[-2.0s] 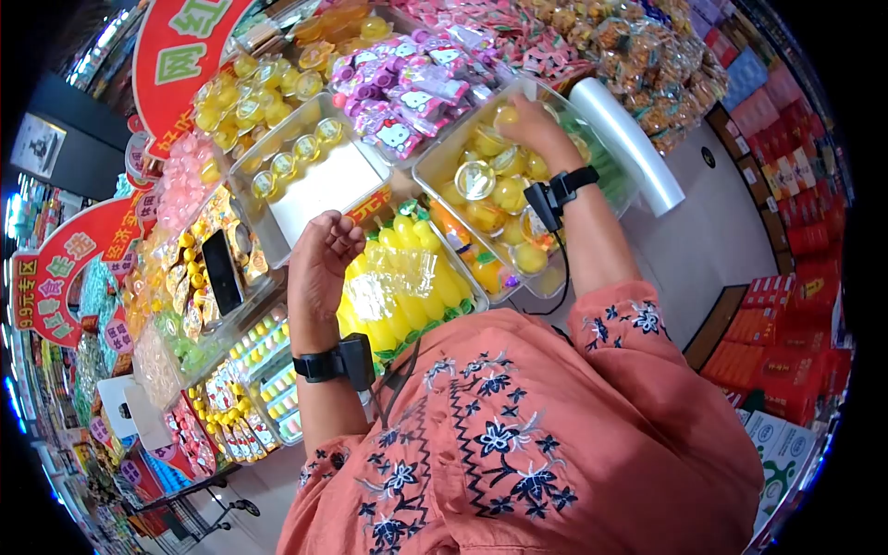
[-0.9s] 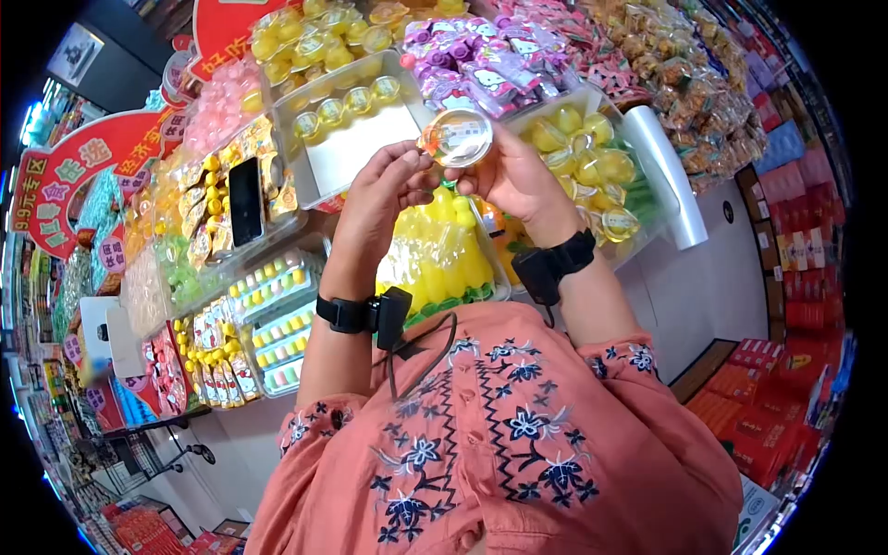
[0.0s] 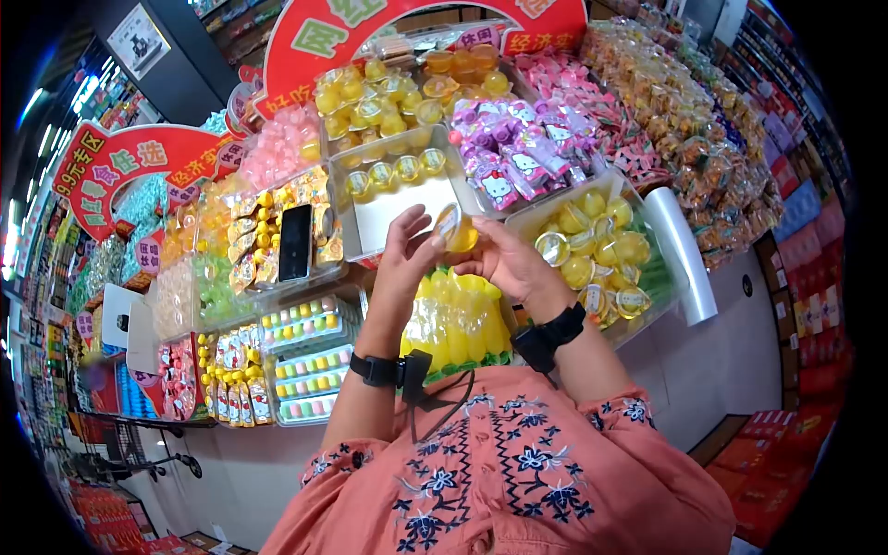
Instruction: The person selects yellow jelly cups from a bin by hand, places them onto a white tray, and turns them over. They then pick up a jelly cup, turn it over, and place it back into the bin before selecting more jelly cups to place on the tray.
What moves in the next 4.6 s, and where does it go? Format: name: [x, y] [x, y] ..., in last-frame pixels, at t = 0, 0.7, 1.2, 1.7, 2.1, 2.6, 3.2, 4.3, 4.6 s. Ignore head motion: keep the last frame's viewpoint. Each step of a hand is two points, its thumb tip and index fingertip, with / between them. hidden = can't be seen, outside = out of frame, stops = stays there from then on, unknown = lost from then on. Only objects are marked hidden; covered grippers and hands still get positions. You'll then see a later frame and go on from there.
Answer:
yellow jelly cup with orange-trimmed lid: [457, 230] [429, 228] [448, 227] [447, 226] [451, 227] [455, 229] [431, 174] [439, 182] [440, 181]
left hand: [435, 233]/[426, 211] [401, 224]/[431, 217] [418, 230]/[421, 219] [421, 232]/[425, 228] [429, 230]/[428, 225] [438, 214]/[440, 218] [420, 170]/[422, 172] [428, 181]/[427, 184] [424, 143]/[426, 148]
right hand: [480, 214]/[455, 218] [469, 228]/[450, 229] [475, 224]/[450, 220] [473, 229]/[453, 210] [477, 219]/[455, 213] [473, 207]/[452, 221] [483, 211]/[462, 225] [490, 214]/[469, 226] [509, 208]/[501, 215]

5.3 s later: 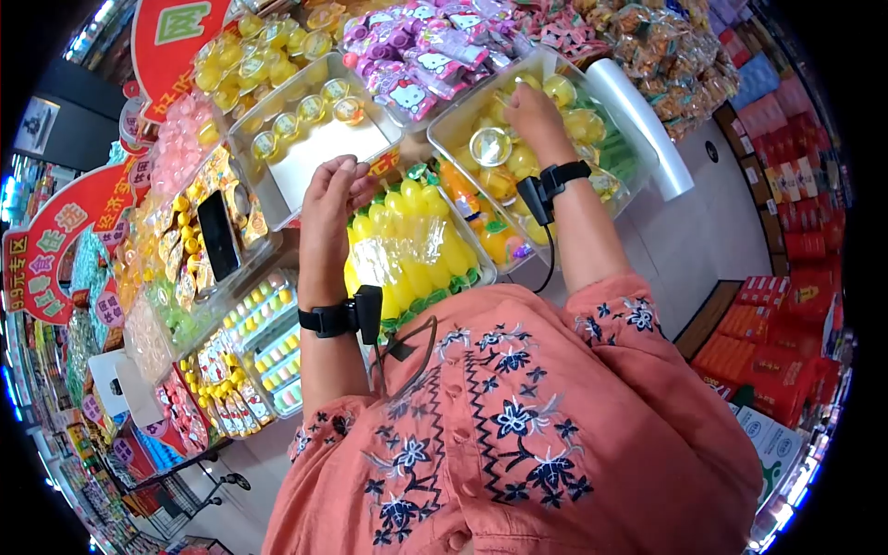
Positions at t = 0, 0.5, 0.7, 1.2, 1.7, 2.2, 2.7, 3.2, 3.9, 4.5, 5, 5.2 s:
yellow jelly cup: [505, 108] [506, 111] [473, 113] [360, 163] stops
left hand: [346, 163]/[354, 159] [379, 173]/[385, 176] [390, 161]/[402, 158] [343, 166]/[368, 150] [315, 164]/[352, 148] stops
right hand: [513, 107]/[516, 98] [514, 102]/[523, 102] [491, 105]/[498, 103] [380, 168]/[378, 157] [385, 143]/[382, 150] [383, 151]/[386, 155] [378, 161]/[381, 165] [377, 161]/[382, 166] unknown

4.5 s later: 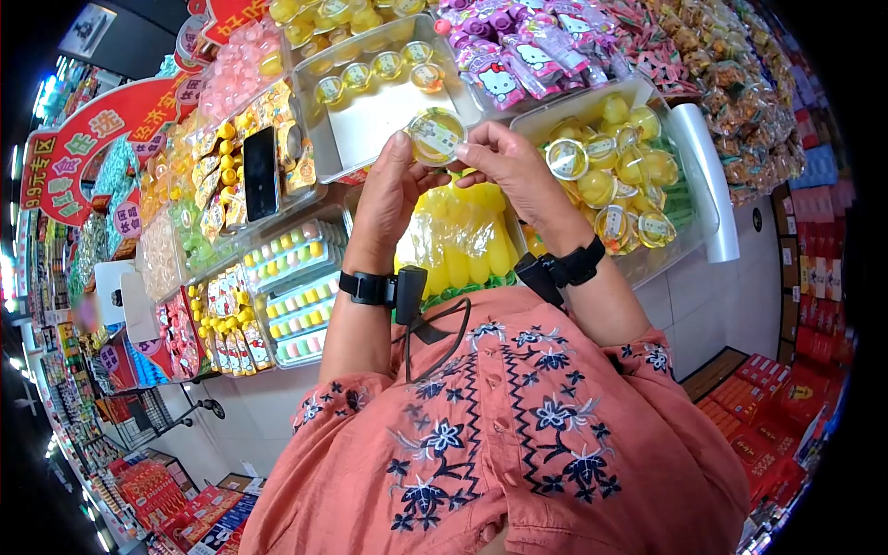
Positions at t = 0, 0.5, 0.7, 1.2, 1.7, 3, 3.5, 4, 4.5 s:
yellow jelly cup: [436, 137] [437, 136] [438, 136] [438, 141] [439, 141] [408, 89] [387, 84] [392, 91] [396, 89]
right hand: [463, 147]/[463, 150] [463, 144]/[466, 150] [465, 142]/[465, 148] [470, 139]/[466, 147] [473, 136]/[466, 145] [458, 104]/[446, 105] [474, 116]/[464, 116] [473, 125]/[461, 125] [483, 133]/[472, 133]

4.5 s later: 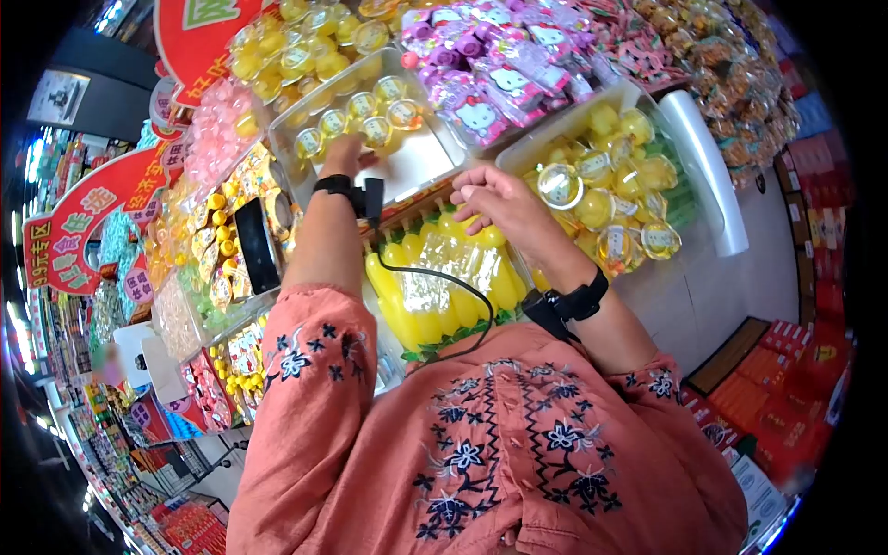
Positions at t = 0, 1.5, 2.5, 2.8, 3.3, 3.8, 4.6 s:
yellow jelly cup: [559, 186] [559, 186] [445, 233] [432, 214] [341, 146] stops
left hand: [362, 132]/[364, 133] [444, 225]/[454, 216] [408, 232]/[421, 206] [401, 227]/[404, 200] [328, 154]/[335, 154] [333, 147]/[343, 150] [332, 159]/[334, 156]
right hand: [467, 188]/[456, 186] [591, 180]/[588, 187] [478, 219]/[477, 221] [461, 210]/[459, 213] [446, 200]/[441, 205] [453, 199]/[449, 204] [463, 208]/[457, 212]

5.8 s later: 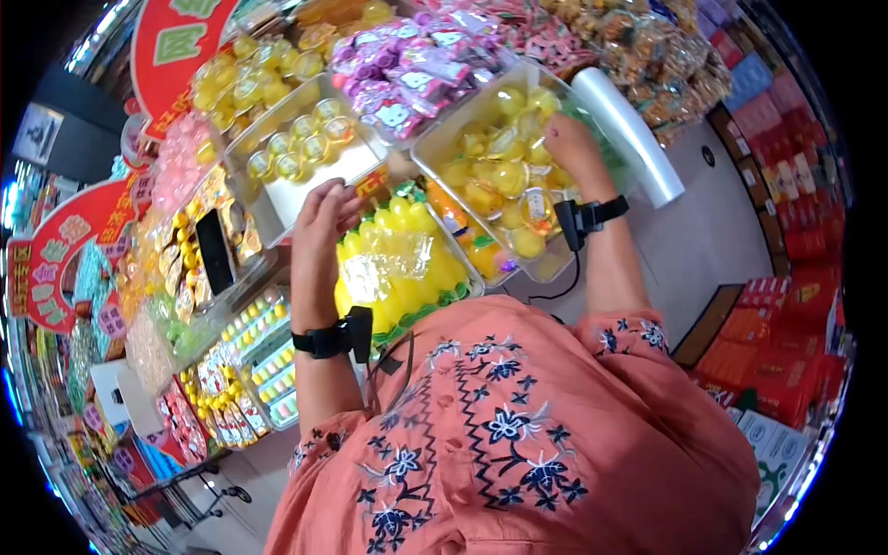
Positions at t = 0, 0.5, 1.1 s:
yellow jelly cup: [541, 150] [514, 131] [353, 182]
left hand: [334, 189]/[340, 182] [382, 181]/[398, 178] [334, 194]/[347, 168]
right hand: [550, 132]/[551, 131] [536, 121]/[542, 123] [393, 177]/[390, 162]

